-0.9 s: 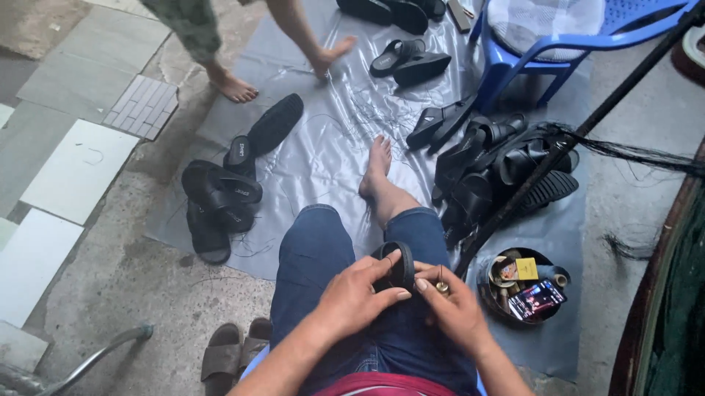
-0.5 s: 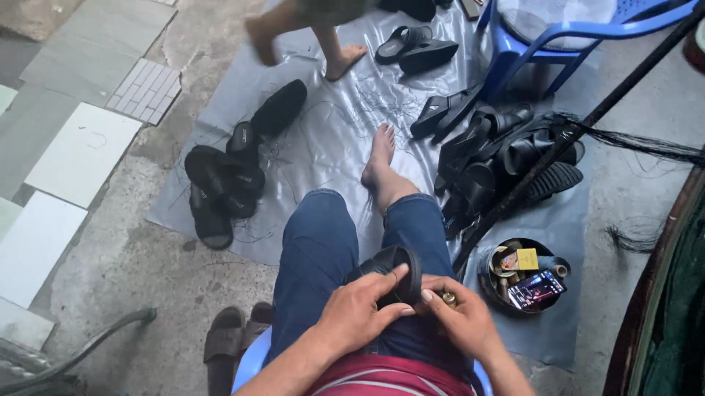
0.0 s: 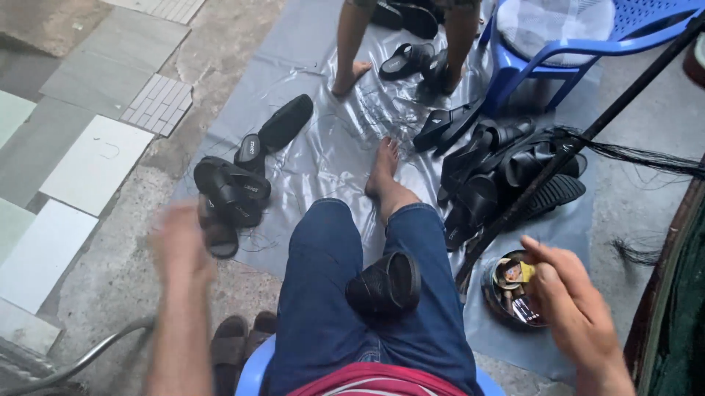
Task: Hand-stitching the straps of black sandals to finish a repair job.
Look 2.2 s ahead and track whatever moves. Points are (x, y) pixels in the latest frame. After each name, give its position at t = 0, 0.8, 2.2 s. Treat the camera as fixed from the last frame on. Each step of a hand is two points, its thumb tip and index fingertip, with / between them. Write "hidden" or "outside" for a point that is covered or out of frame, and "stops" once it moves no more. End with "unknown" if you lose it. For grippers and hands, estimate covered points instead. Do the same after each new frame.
black sandal: (384, 284) (393, 274) (391, 268)
stitching awl with brass end: (436, 297) (418, 293) (430, 286)
left hand: (210, 208)/(203, 196) (408, 298)/(405, 294) (423, 291)/(422, 293)
right hand: (536, 271)/(519, 245) (446, 310)/(421, 288) (445, 296)/(430, 283)

